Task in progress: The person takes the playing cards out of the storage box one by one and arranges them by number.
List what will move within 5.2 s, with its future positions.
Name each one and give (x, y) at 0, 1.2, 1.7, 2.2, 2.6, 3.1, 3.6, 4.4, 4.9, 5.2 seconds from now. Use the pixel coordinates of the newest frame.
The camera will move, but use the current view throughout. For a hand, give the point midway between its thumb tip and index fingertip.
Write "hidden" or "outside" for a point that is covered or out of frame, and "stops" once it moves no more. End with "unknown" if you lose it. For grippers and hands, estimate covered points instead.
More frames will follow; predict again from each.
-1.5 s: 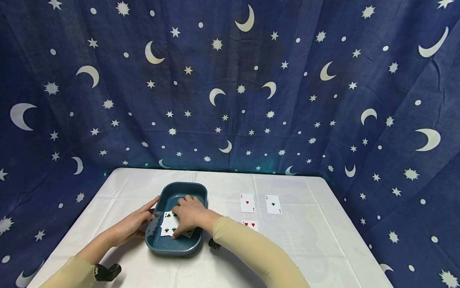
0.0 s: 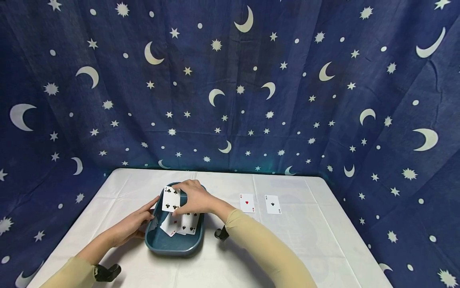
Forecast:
four of clubs playing card: (172, 199) (233, 194) (257, 204) (272, 211) (279, 217) (282, 228) (282, 234) stops
right hand: (172, 201) (235, 197) (259, 206) (275, 213) (283, 219) (285, 228) (284, 236) stops

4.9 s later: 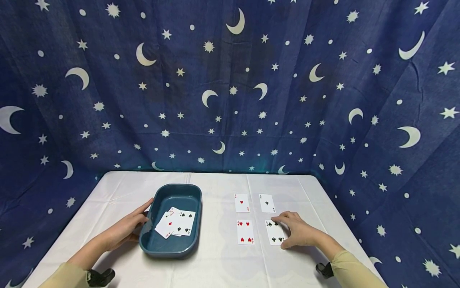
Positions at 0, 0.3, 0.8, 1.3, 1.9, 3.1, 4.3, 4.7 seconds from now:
right hand: (278, 235) (278, 232) (268, 219) (240, 212) (208, 209) (181, 221) (186, 225) (182, 220)

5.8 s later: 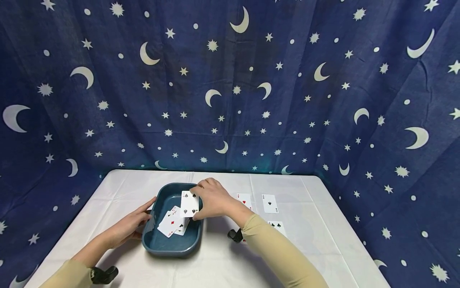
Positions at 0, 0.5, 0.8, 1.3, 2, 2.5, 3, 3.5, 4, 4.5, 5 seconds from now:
four of spades playing card: (190, 204) (207, 199) (221, 199) (243, 206) (276, 220) (293, 226) (302, 230) (306, 232) stops
right hand: (193, 206) (211, 201) (223, 200) (247, 207) (280, 222) (298, 228) (307, 233) (311, 236) (311, 237) (312, 238) (309, 231)

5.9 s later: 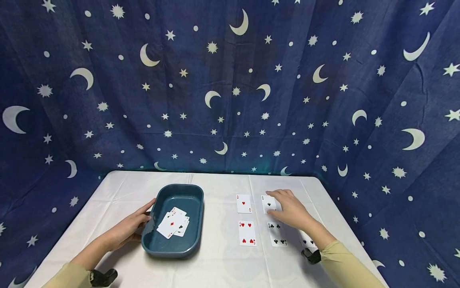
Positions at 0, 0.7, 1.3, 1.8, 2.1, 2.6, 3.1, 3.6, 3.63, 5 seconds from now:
ace of diamonds playing card: (172, 224) (172, 224) (172, 224) (172, 224) (172, 223) (172, 223) (170, 224) (170, 224) (170, 224) (186, 207)
right hand: (269, 203) (221, 199) (187, 210) (176, 223) (173, 225) (173, 226) (175, 228) (174, 228) (174, 228) (189, 208)

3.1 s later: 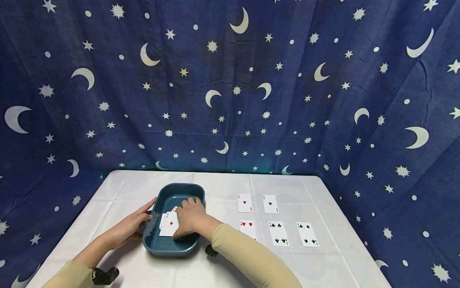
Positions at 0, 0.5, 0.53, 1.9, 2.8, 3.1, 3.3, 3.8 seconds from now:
ace of diamonds playing card: (171, 223) (171, 223) (171, 223) (187, 206) (233, 195) (248, 194) (257, 193) (273, 193)
right hand: (176, 227) (175, 227) (175, 227) (190, 207) (237, 197) (252, 196) (262, 195) (277, 196)

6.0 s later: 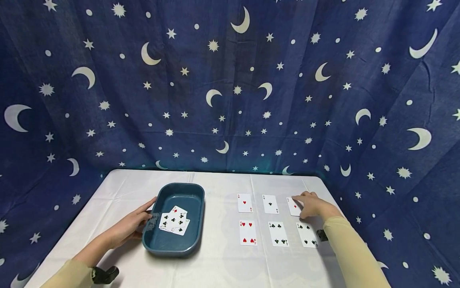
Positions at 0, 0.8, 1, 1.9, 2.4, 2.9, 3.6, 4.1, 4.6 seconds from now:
right hand: (300, 209) (298, 199) (292, 195) (246, 193) (213, 196) (187, 201) (175, 227) (178, 231) (177, 222)

